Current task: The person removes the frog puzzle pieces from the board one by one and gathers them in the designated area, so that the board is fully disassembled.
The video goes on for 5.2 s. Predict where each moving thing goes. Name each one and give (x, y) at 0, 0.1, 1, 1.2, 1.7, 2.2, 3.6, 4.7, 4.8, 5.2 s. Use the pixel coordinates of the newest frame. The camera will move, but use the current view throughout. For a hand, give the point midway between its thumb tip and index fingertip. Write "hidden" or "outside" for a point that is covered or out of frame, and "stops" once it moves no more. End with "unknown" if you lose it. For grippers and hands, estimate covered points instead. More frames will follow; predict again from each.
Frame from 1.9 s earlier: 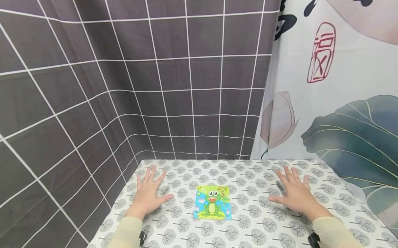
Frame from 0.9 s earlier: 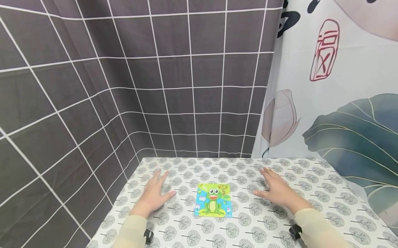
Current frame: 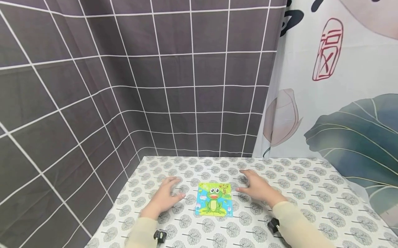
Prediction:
green and blue corner puzzle piece: (204, 188) (204, 188) (204, 188) (204, 188) (204, 188) (204, 188) (204, 187) (216, 184) (219, 183) (227, 184)
left hand: (185, 187) (186, 189) (203, 202) (205, 204) (206, 208) stops
right hand: (241, 180) (239, 179) (222, 185) (220, 187) (212, 189) (211, 189) (210, 188) (223, 184) (226, 183) (233, 183)

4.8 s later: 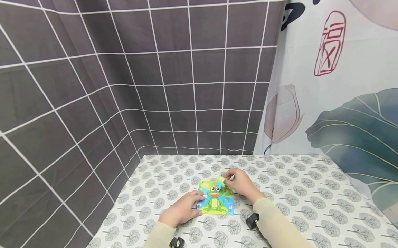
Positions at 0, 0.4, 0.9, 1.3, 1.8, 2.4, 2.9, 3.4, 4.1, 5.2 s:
green and blue corner puzzle piece: (220, 182) (228, 182) (235, 184) (242, 186) (246, 187) (247, 187) (247, 187) (246, 187) hidden hidden
right hand: (227, 182) (234, 181) (241, 183) (249, 185) (253, 187) (254, 186) (254, 185) (248, 182) (230, 186) (222, 188)

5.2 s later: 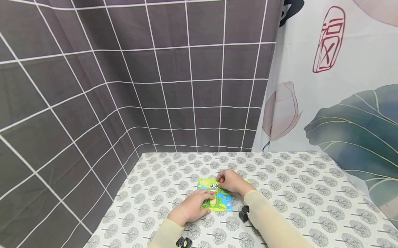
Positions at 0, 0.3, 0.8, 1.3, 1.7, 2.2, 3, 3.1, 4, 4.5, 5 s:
frog eyes puzzle piece: (213, 184) (213, 184) (214, 184) (214, 183) (214, 183) (213, 182) (214, 183) (215, 183) (221, 183) (227, 183) (236, 181)
right hand: (220, 186) (220, 186) (219, 187) (219, 186) (220, 186) (221, 185) (221, 184) (221, 184) (228, 184) (236, 184) (244, 182)

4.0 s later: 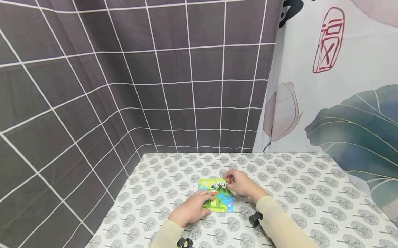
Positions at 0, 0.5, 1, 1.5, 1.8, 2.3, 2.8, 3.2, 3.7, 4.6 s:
frog eyes puzzle piece: (221, 184) (228, 184) (236, 182) (247, 181) (251, 182) (259, 184) (262, 185) stops
right hand: (228, 185) (236, 185) (244, 182) (254, 182) (259, 183) (267, 186) (270, 187) (270, 187) (270, 187) (267, 182)

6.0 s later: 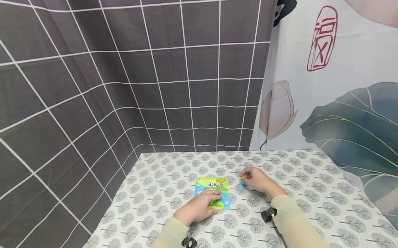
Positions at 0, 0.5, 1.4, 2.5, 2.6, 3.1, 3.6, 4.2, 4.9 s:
right hand: (244, 180) (233, 181) (225, 185) stops

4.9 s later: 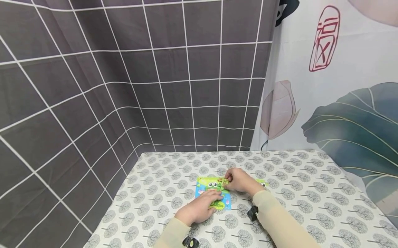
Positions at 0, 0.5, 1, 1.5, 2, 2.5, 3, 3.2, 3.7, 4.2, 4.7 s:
yellow-green patterned corner puzzle piece: (225, 182) (228, 182) (232, 183) (239, 182) (246, 181) (255, 181) (264, 183) (268, 183) (275, 184) stops
right hand: (228, 186) (232, 186) (236, 186) (242, 185) (250, 184) (260, 184) (269, 185) (273, 185) (280, 186) stops

